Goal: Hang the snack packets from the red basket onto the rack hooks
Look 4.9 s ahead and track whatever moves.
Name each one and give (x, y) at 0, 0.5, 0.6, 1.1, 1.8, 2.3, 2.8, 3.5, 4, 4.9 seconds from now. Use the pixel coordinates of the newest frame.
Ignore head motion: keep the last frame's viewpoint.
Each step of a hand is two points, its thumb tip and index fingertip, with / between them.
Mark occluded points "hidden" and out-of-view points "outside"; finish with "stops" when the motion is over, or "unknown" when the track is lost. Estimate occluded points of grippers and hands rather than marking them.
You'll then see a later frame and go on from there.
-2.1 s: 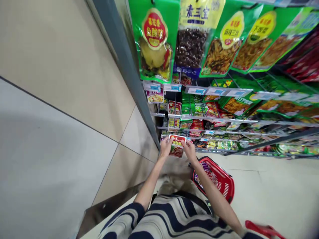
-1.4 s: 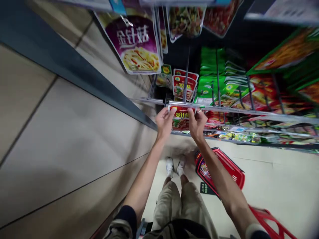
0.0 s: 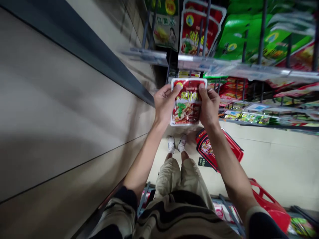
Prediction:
red snack packet: (187, 102) (193, 82) (193, 80) (192, 72) (198, 49) (197, 40) stops
left hand: (181, 83)/(179, 88) (190, 68)/(185, 67) (191, 67)/(186, 69) (193, 53)/(188, 56) (194, 29)/(185, 38) (181, 74)/(182, 69) (178, 76)/(180, 77) (192, 153)/(190, 154) unknown
right hand: (202, 85)/(195, 91) (202, 68)/(200, 69) (204, 68)/(202, 72) (205, 53)/(200, 58) (195, 96)/(203, 82) (212, 80)/(207, 77) (208, 95)/(202, 94) (223, 161)/(223, 167) (210, 139)/(209, 140) (214, 127)/(208, 122)

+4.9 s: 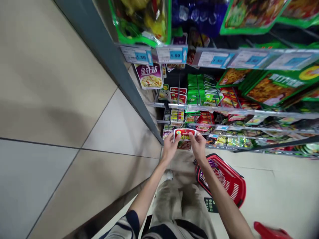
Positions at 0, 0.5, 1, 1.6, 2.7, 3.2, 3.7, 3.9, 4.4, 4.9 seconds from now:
red snack packet: (184, 139) (178, 116) (177, 111) (179, 103) hidden hidden hidden hidden (179, 98) (179, 98)
red snack packet: hidden hidden hidden hidden hidden (222, 173) (220, 169) (216, 163) (178, 129) (177, 113)
left hand: (181, 135)/(181, 135) (174, 110)/(174, 111) (173, 104)/(173, 106) (173, 97)/(172, 99) (185, 187)/(181, 190) (198, 196)/(195, 200) (200, 182)/(197, 185) (205, 161)/(202, 158) (174, 122)/(175, 124) (173, 109)/(174, 111)
right hand: (192, 133)/(190, 133) (183, 110)/(182, 112) (183, 103)/(182, 108) (184, 100)/(186, 98) unknown

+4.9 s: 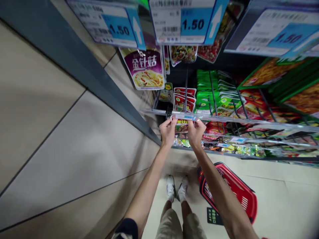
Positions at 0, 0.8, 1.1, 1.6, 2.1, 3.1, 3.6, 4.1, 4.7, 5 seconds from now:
red snack packet: (182, 123) (183, 108) (183, 106) stops
red snack packet: hidden hidden hidden hidden hidden hidden (230, 186) (222, 178) (198, 152) (183, 127)
left hand: (177, 117)/(178, 118) (179, 102)/(180, 106) (177, 107)/(174, 106) (174, 118)/(174, 115) (174, 118)/(175, 117) (182, 166)/(180, 167) unknown

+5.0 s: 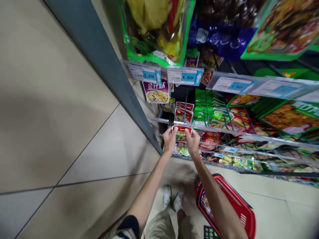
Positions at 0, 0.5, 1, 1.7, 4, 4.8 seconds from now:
red snack packet: (182, 134) (182, 127) (183, 118) (183, 116) stops
red snack packet: hidden hidden hidden hidden (227, 199) (179, 146)
left hand: (178, 128)/(178, 130) (178, 120)/(178, 122) (179, 112)/(178, 113) (174, 126)/(175, 125) (200, 216)/(198, 218) (176, 140)/(176, 138)
right hand: (187, 129)/(186, 131) (188, 121)/(187, 123) (189, 114)/(189, 114) (195, 131)/(193, 128) (226, 204)/(228, 205) (186, 140)/(184, 140)

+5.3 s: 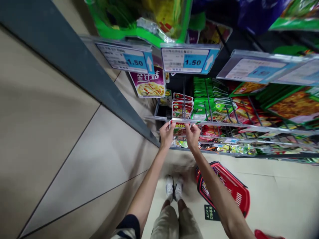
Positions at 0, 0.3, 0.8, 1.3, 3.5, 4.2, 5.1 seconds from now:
red snack packet: (180, 129) (181, 125) (181, 118) (182, 113) stops
red snack packet: hidden hidden hidden hidden (230, 181) (181, 144) (182, 127)
left hand: (176, 123)/(177, 123) (177, 119)/(176, 119) (178, 112)/(178, 115) (171, 122)/(169, 121) (204, 197)/(202, 199) (178, 137)/(177, 137) (180, 121)/(178, 121)
right hand: (187, 124)/(188, 130) (188, 119)/(186, 121) (188, 112)/(185, 115) (194, 129)/(194, 126) (231, 185)/(231, 186) (187, 136)/(185, 135) (189, 122)/(187, 129)

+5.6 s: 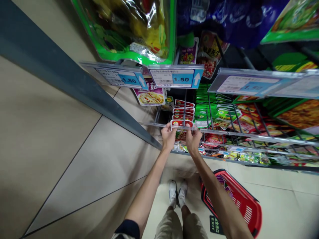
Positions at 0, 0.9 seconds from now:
red snack packet: (181, 129) (183, 121)
left hand: (179, 123)/(178, 123) (174, 132)/(175, 131)
right hand: (188, 124)/(186, 127) (197, 135)/(194, 136)

